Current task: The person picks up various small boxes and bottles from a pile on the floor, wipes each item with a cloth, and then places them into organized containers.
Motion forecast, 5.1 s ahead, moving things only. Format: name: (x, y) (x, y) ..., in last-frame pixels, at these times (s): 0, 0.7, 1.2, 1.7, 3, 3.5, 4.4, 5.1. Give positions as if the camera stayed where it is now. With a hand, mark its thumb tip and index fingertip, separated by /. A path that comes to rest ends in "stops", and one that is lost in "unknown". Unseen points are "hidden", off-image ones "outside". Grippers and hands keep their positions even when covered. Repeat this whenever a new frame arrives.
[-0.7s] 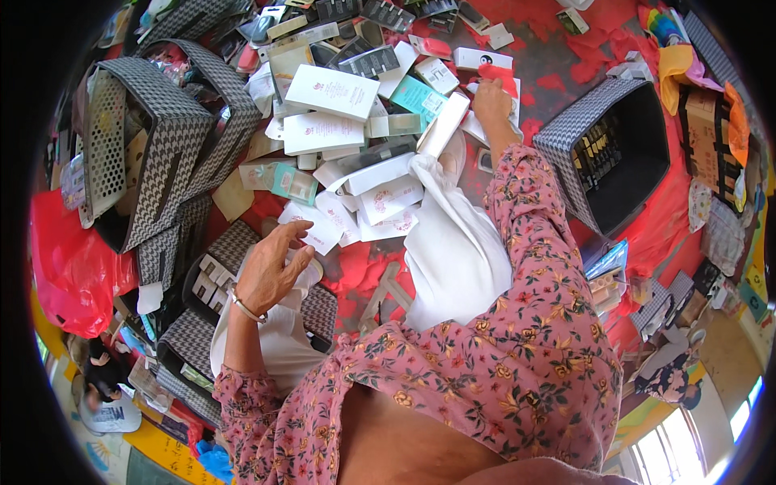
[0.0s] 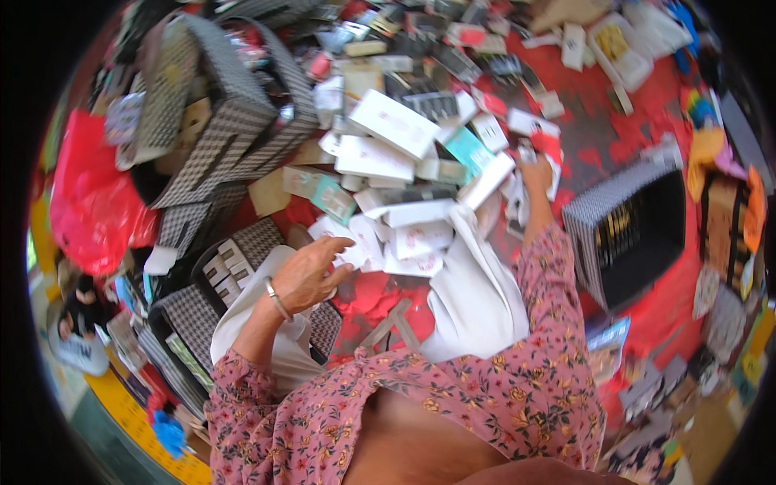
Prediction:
grey-white wiping cloth: (514, 200) (450, 137) (309, 193) (314, 225) (330, 202) (332, 202) (304, 329) (299, 347)
pale green angular bottle with brown rim: hidden (381, 69) (163, 208) (178, 233) (146, 217) (167, 202) (265, 208) (261, 198)
left hand: (347, 270)/(349, 245) (343, 216)/(342, 185) (260, 183)/(225, 109) (272, 157)/(272, 127) (185, 178)/(159, 177) (170, 180)/(185, 155) (288, 190)/(280, 186) (283, 187)/(277, 191)
right hand: (520, 158)/(533, 159) (442, 82)/(437, 50) (263, 150)/(240, 100) (276, 169)/(270, 124) (299, 133)/(304, 128) (306, 125)/(315, 116) (288, 285)/(291, 274) (286, 316)/(293, 301)

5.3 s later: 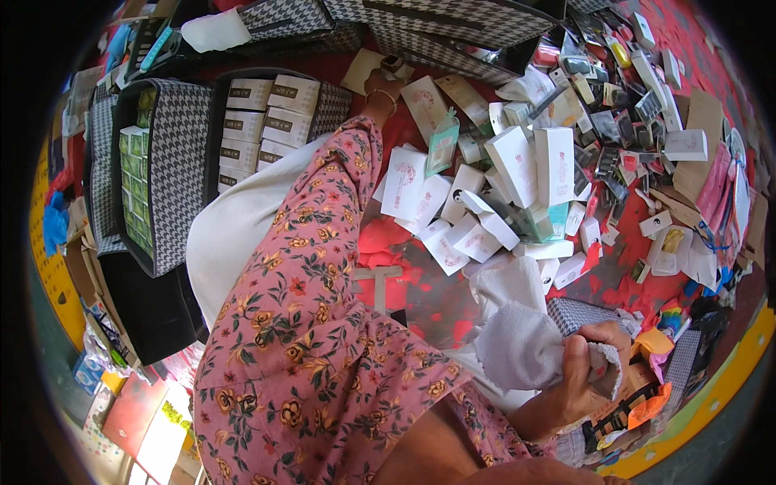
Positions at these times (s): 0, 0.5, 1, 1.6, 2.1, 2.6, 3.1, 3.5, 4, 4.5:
grey-white wiping cloth: (526, 347) (543, 343) (565, 331) (626, 253) (600, 243) (576, 235) (554, 227) (542, 266) (547, 258) (553, 290)
pale green angular bottle with brown rim: (393, 67) (390, 71) (390, 76) (421, 114) stops
small white carton with red logo: (487, 218) (487, 218) (487, 218) (487, 218) (487, 218) (525, 199) (579, 171) (586, 196) (583, 221) (581, 237)
left hand: (404, 79)/(387, 72) (392, 86)/(395, 84) (388, 94)/(385, 95) (457, 163)/(451, 166) (477, 110)/(476, 97) (546, 174)/(549, 157) (553, 189)/(522, 132) (566, 209)/(552, 150) (596, 226)/(584, 124) (573, 201)/(571, 174)
right hand: (574, 336)/(592, 331) (581, 325)/(595, 322) (616, 301)/(621, 303) (625, 257)/(632, 258) (477, 198)/(477, 197) (499, 197)/(501, 194) (598, 187)/(592, 182) (592, 227)/(576, 216) (625, 224)/(609, 208) (631, 253)/(617, 238)

